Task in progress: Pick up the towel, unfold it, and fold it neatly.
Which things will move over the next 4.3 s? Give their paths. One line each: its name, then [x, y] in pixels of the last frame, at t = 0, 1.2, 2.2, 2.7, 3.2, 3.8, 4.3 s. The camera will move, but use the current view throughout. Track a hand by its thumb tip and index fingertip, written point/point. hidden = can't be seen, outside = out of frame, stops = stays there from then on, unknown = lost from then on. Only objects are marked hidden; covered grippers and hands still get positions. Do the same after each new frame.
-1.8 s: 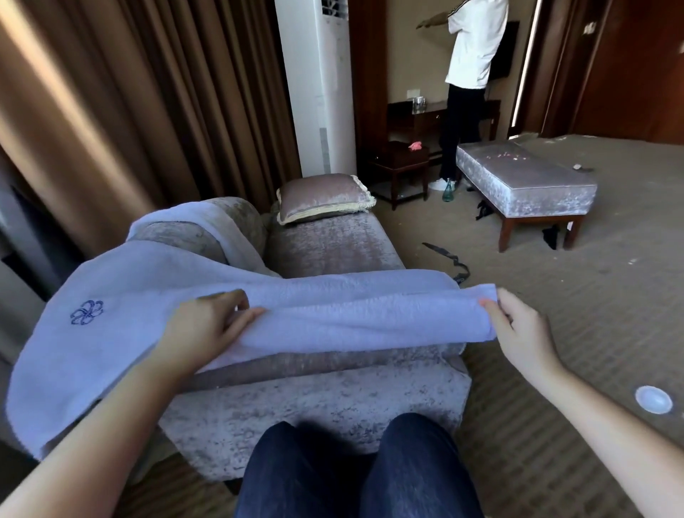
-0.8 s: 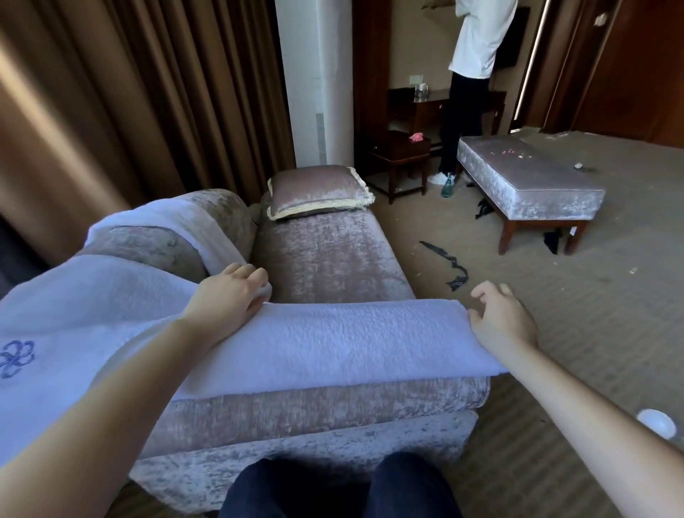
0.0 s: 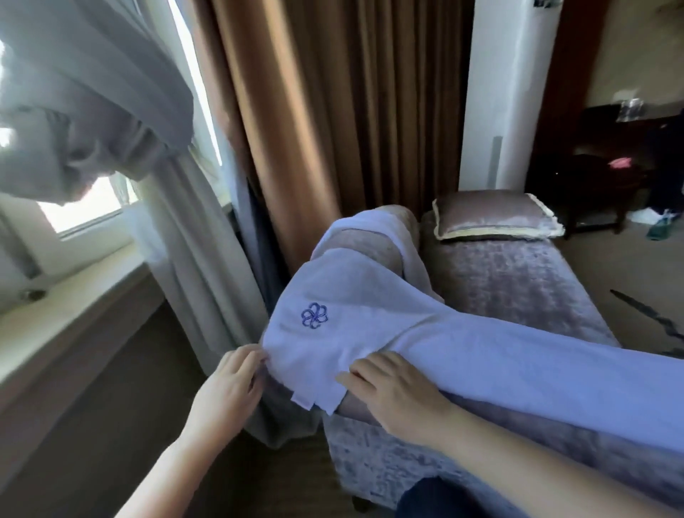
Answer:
white towel with blue flower: [460, 355] [449, 356] [451, 371] [466, 357] [479, 341] [503, 361] [513, 368]
left hand: [262, 374]/[263, 359] [256, 325]/[256, 340] [464, 302]/[458, 299] [474, 273]/[481, 276] [467, 256]/[474, 255] [466, 313]/[469, 307] [506, 357]/[474, 366]
right hand: [371, 388]/[344, 377] [377, 307]/[372, 298] [587, 293]/[574, 289] [583, 312]/[545, 290] [660, 317]/[672, 324] outside outside

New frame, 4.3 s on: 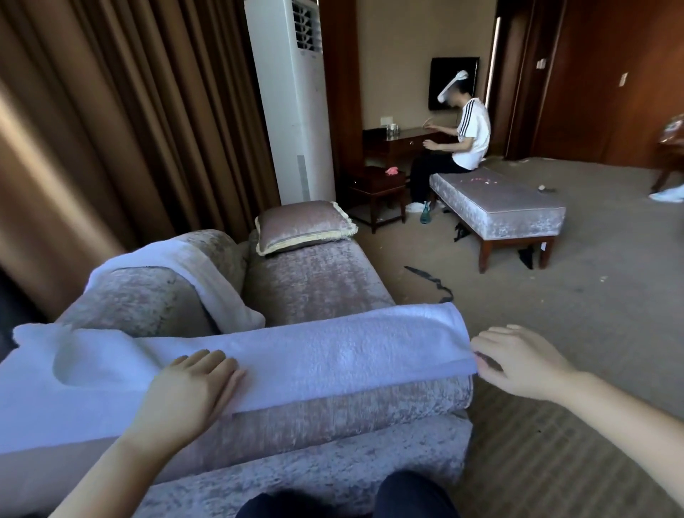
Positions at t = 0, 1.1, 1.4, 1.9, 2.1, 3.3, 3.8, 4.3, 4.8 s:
white towel with blue flower: [251, 368] [252, 365] [242, 368] [208, 367] [206, 369] [211, 370] [223, 378] [262, 370] [268, 366]
left hand: [237, 362]/[222, 379] [154, 334]/[161, 330] outside outside outside outside [239, 321]/[244, 314] [346, 313]/[341, 313] [347, 311]/[342, 317]
right hand: [477, 361]/[485, 365] [293, 326]/[291, 325] [106, 399]/[122, 387] [121, 388]/[100, 395] [118, 431]/[100, 432] [23, 407]/[61, 361] [348, 307]/[341, 313] [427, 312]/[449, 318] [459, 316]/[459, 321]

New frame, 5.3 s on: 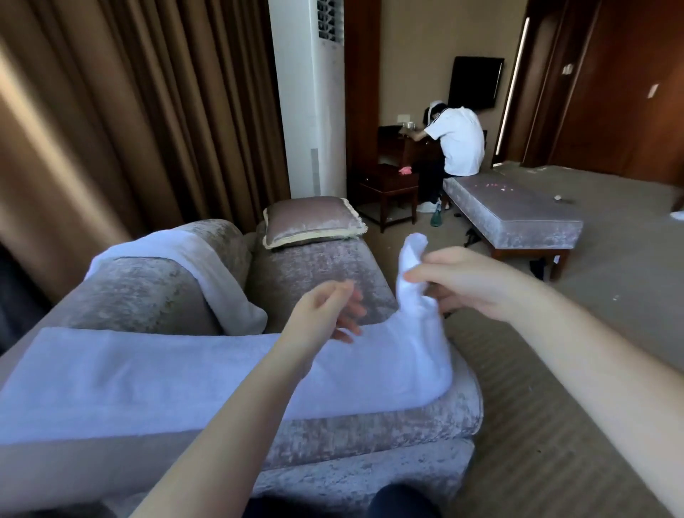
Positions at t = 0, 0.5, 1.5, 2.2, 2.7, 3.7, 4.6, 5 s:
white towel with blue flower: [240, 379] [239, 377] [215, 380] [234, 375] [225, 378] [320, 363] [312, 361] [313, 357]
left hand: [351, 282]/[361, 302] [265, 336]/[259, 334] [301, 357]/[299, 329] [36, 397]/[14, 394] [25, 383]/[8, 381] [329, 276]/[321, 295] [353, 401]/[345, 378] [355, 378]/[350, 384]
right hand: [405, 280]/[407, 288] [333, 338]/[338, 314] [379, 346]/[409, 365] [252, 357]/[258, 349] [241, 363]/[249, 364] [405, 308]/[380, 311] [395, 315]/[379, 302] [381, 309]/[373, 308]

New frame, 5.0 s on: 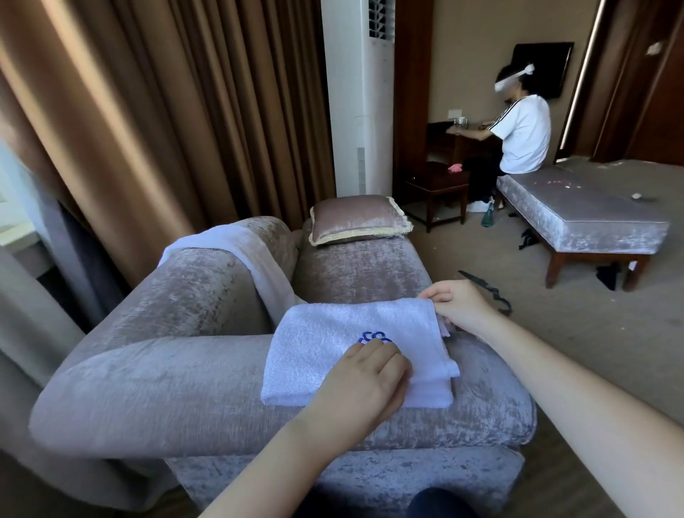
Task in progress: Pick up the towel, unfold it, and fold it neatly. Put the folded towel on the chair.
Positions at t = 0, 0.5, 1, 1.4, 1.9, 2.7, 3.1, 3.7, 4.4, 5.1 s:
white towel with blue flower: [358, 347] [358, 353] [360, 353] [359, 356] [359, 354] [360, 352] [386, 395] outside hidden hidden
left hand: [400, 370]/[394, 376] [302, 287]/[306, 293] [303, 285]/[294, 308] [318, 285]/[301, 309] [313, 291]/[304, 306] [291, 335]/[280, 357] [316, 384]/[305, 371] outside unknown
right hand: [427, 306]/[419, 304] [408, 292]/[431, 314] [420, 293]/[434, 299] [423, 312]/[445, 335] [428, 335]/[452, 362] [418, 338]/[444, 363] [455, 382]/[477, 391] outside unknown

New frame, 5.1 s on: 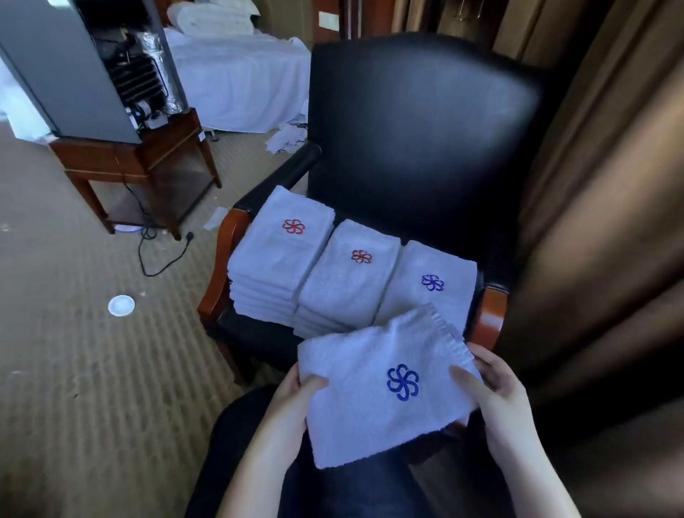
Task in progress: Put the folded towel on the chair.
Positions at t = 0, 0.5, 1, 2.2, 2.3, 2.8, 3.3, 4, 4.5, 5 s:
white towel with blue flower: [385, 385] [431, 288] [436, 287] [428, 298] [428, 298] [428, 298] [428, 298] [428, 298] hidden hidden
left hand: [329, 379]/[332, 353] [376, 292]/[381, 292] [393, 292]/[391, 295] [430, 301]/[421, 276] [432, 302]/[422, 276] [423, 288]/[423, 265] [351, 291]/[353, 266] [95, 281]/[102, 254] outside unknown
right hand: [453, 371]/[464, 348] [474, 238]/[481, 224] [466, 240]/[464, 235] [420, 254]/[422, 240] [423, 255]/[424, 240] [448, 272]/[442, 254] [456, 269]/[447, 259] [261, 216]/[253, 214] outside unknown

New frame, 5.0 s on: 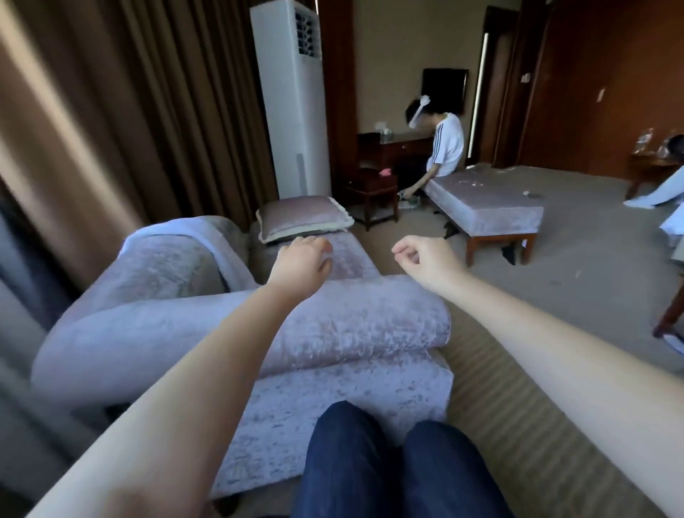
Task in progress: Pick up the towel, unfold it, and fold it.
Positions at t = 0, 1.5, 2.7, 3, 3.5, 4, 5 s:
white towel with red flower: [198, 231] [186, 223] [280, 220] [288, 200] [296, 193] [296, 262] [264, 239]
left hand: [325, 256]/[327, 247] [195, 242]/[193, 235] [208, 230]/[208, 222] [203, 176]/[206, 175] [214, 127]/[198, 117] [256, 271]/[251, 265] [100, 167]/[122, 164]
right hand: [401, 253]/[394, 250] [206, 246]/[212, 241] [311, 202]/[304, 204] [328, 161]/[321, 167] [356, 125]/[361, 134] [345, 263]/[333, 246] [391, 220]/[373, 196]

